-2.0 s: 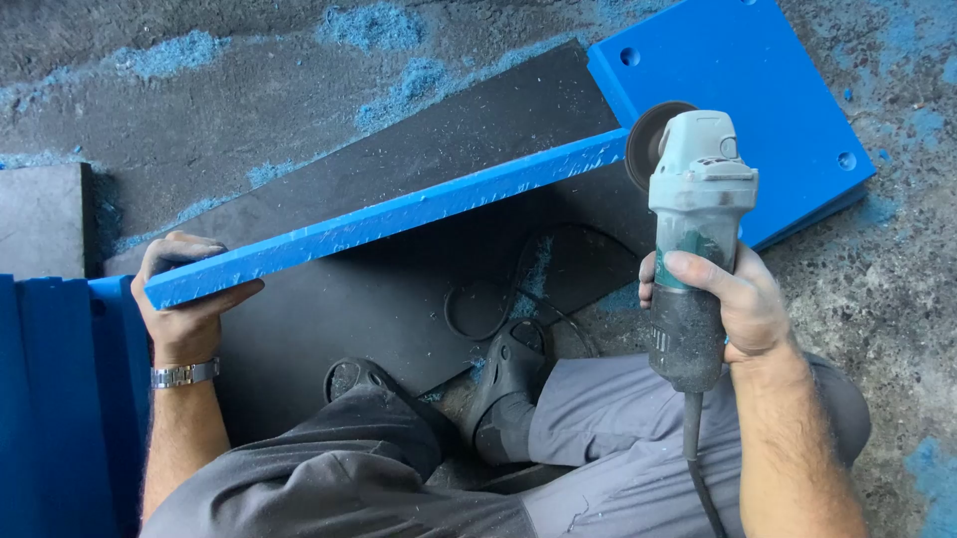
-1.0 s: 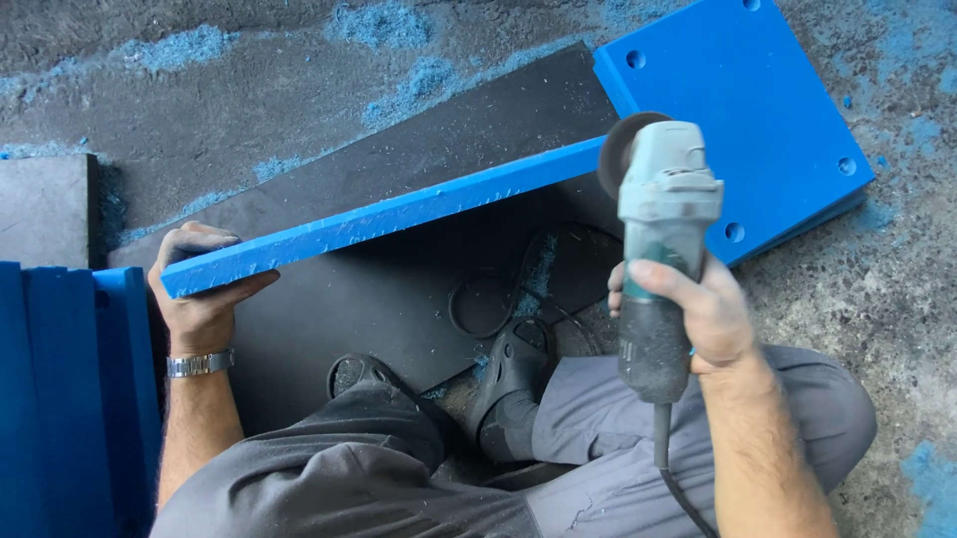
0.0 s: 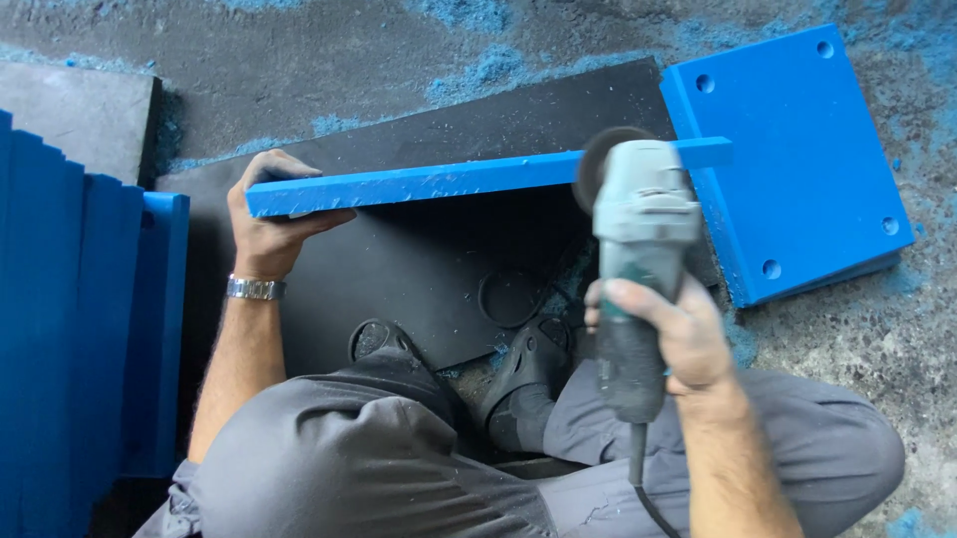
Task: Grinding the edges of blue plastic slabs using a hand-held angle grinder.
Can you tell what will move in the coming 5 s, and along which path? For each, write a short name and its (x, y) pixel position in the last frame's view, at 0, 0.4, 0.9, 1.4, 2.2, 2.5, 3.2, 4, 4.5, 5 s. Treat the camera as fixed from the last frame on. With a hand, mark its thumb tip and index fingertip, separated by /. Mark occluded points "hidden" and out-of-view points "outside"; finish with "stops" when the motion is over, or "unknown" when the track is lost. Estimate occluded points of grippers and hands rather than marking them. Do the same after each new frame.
corded angle grinder: (639, 269) (581, 270) (561, 268) (628, 248) (445, 269) (404, 278) (433, 277) (355, 316) (572, 280) (514, 291)
blue plastic slab with corner holes: (490, 176) (494, 174) (495, 169) (497, 172) (503, 168) (497, 176) (498, 175) (508, 183) (498, 180) (512, 179)
left hand: (347, 218)/(314, 180) (353, 216)/(319, 180) (360, 211)/(322, 174) (368, 215)/(327, 177) (364, 206)/(324, 183) (361, 208)/(328, 179) (362, 211)/(328, 181) (361, 209)/(333, 184) (378, 218)/(339, 192) (371, 218)/(333, 193)
right hand: (617, 286)/(611, 265) (560, 303)/(564, 272) (538, 296)/(543, 269) (598, 266)/(599, 244) (414, 309)/(431, 278) (377, 322)/(397, 289) (396, 311)/(419, 279) (336, 321)/(349, 306) (576, 270)/(548, 271) (513, 289)/(502, 281)

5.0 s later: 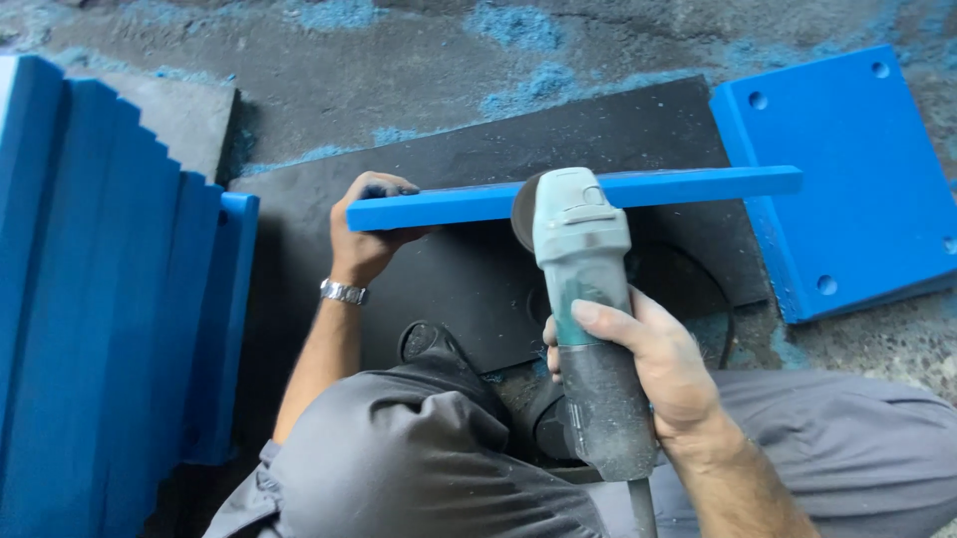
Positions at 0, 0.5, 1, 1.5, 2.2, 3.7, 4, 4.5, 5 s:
corded angle grinder: (588, 306) (926, 289) (903, 324) (914, 324) outside (914, 320) (897, 313) (881, 313) (865, 317)
blue plastic slab with corner holes: (576, 196) (558, 196) (603, 143) (562, 151) (612, 83) (607, 200) stops
left hand: (433, 228)/(401, 202) (435, 225)/(407, 193) (537, 142)/(541, 94) (751, 136)/(762, 86) outside (501, 236)/(468, 186) (496, 244)/(464, 192) (499, 241)/(467, 193) (497, 235)/(464, 185)
right hand: (591, 305)/(572, 296) outside/(882, 267) (941, 309)/(862, 299) (951, 311)/(870, 303) outside/(926, 284) (894, 346)/(861, 296) (885, 334)/(854, 290) (860, 331)/(836, 290) (844, 336)/(815, 300)

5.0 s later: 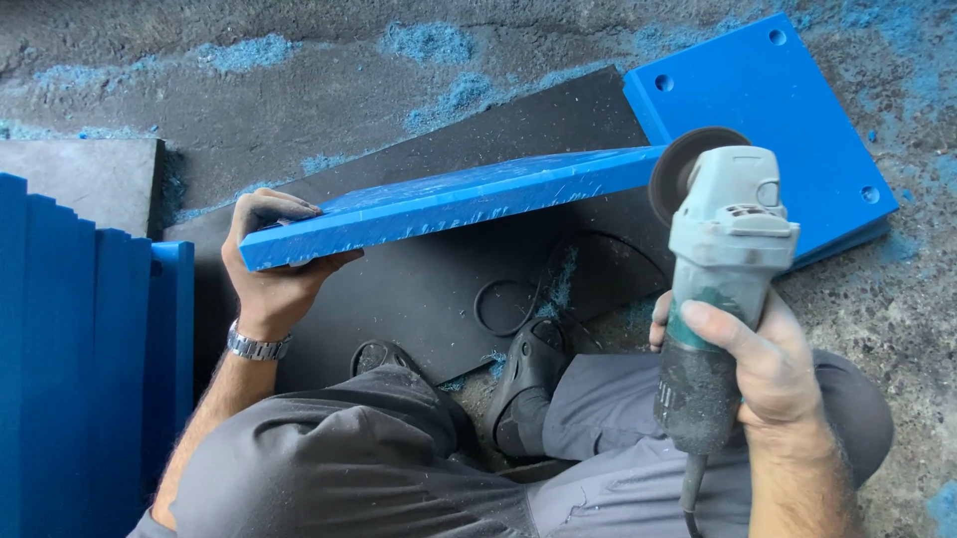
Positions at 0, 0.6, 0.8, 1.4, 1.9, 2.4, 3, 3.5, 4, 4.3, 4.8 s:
corded angle grinder: (718, 284) (768, 281) (736, 283) (679, 290) (693, 283) (563, 303) (605, 303) (594, 301) (468, 305) (476, 316) (451, 315)
blue plastic slab with corner holes: (461, 200) (461, 202) (462, 203) (447, 198) (455, 198) (460, 192) (455, 193) (447, 193) (452, 194) (436, 196) (436, 199)
left hand: (358, 254)/(307, 210) (358, 256)/(303, 211) (361, 256)/(305, 213) (357, 246)/(299, 207) (361, 253)/(305, 213) (359, 242)/(299, 202) (361, 246)/(294, 206) (354, 244)/(290, 204) (347, 241)/(290, 208) stops
right hand: (695, 308)/(679, 272) (754, 314)/(721, 264) (725, 306)/(696, 267) (659, 315)/(643, 275) (676, 305)/(655, 273) (542, 341)/(539, 298) (582, 333)/(570, 296) (575, 333)/(565, 295) (448, 352)/(455, 303) (457, 360)/(460, 315) (426, 366)/(434, 313)

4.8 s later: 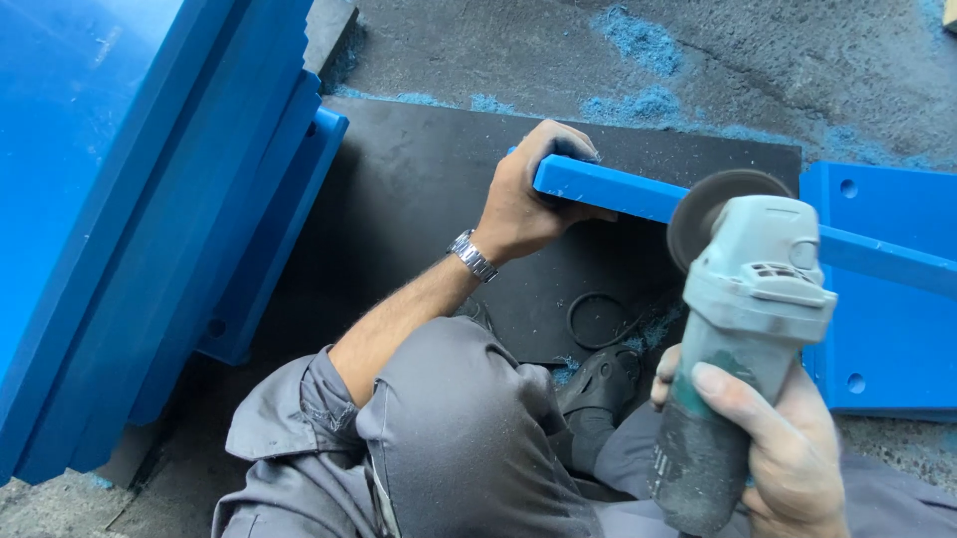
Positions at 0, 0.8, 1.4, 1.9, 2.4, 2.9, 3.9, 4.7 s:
corded angle grinder: (739, 341) (607, 318) (628, 332) (865, 409) (801, 407) outside outside outside
blue plastic slab with corner holes: (755, 227) (747, 230) (759, 231) (753, 235) (734, 238) (787, 241) (810, 151) (715, 202)
left hand: (608, 215)/(589, 158) (601, 212)/(582, 156) (608, 214)/(587, 161) (611, 230)/(598, 179) (611, 234)/(605, 182) (670, 226)/(642, 138) outside (579, 168)/(567, 127)
right hand: (703, 375)/(692, 325) (581, 347)/(589, 311) (617, 354)/(602, 322) (863, 408)/(789, 374) (830, 434)/(767, 384) outside outside outside

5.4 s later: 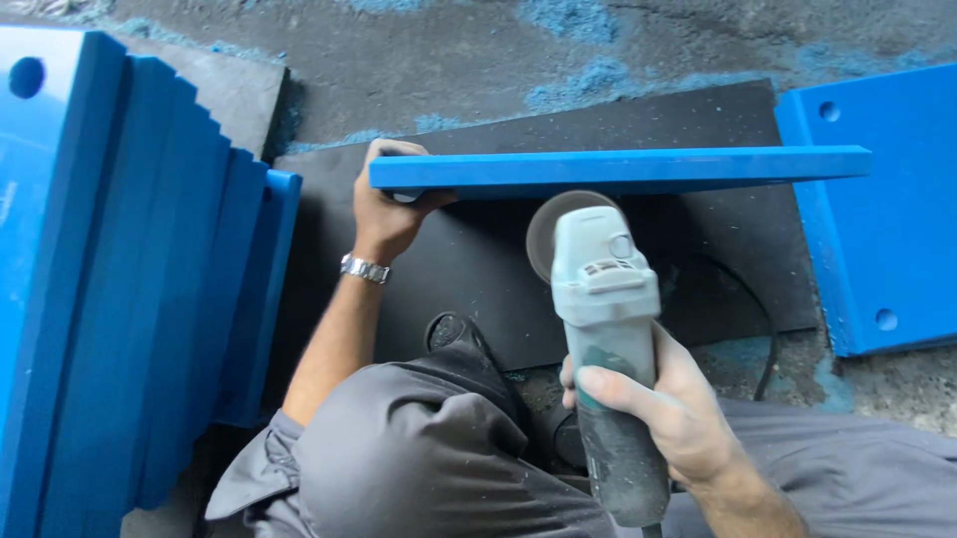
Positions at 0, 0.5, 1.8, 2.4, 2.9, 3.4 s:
corded angle grinder: (609, 347) (480, 292) (912, 310) outside outside outside
blue plastic slab with corner holes: (618, 172) (618, 168) (591, 194) (626, 118) (595, 118) (619, 98)
left hand: (456, 197)/(421, 160) (460, 194)/(429, 162) (462, 215)/(429, 179) (576, 107)/(568, 37) (851, 103)/(833, 51) (874, 45)/(797, 58)
right hand: (593, 374)/(582, 333) (452, 308)/(465, 284) (930, 296)/(873, 287) outside outside/(955, 360) outside/(934, 370)

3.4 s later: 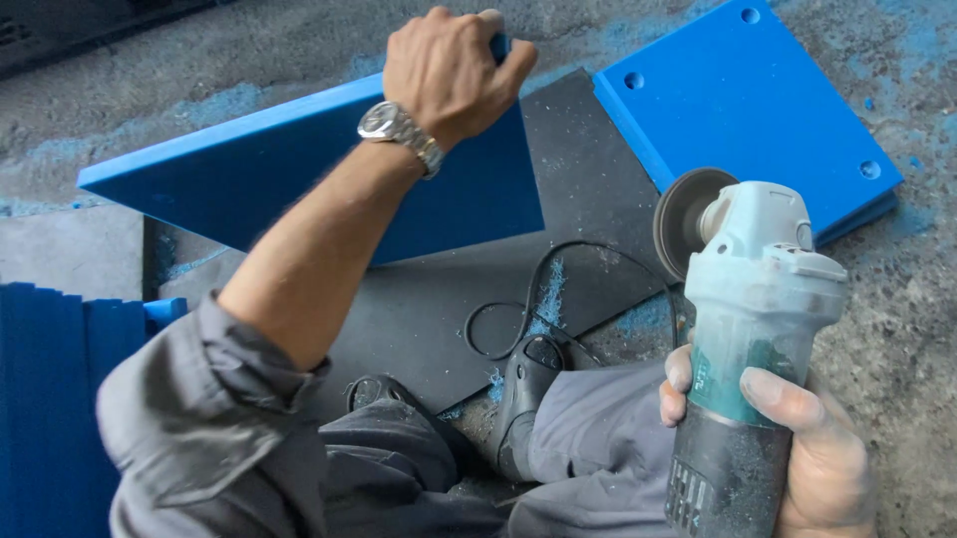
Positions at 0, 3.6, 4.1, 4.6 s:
corded angle grinder: (751, 344) (739, 373) hidden hidden
blue plastic slab with corner holes: (321, 172) (256, 278) (241, 345) outside
left hand: (524, 44)/(475, 75) (94, 202)/(88, 212) outside outside
right hand: (756, 377)/(698, 330) (668, 261)/(674, 228) (394, 345)/(384, 379) unknown

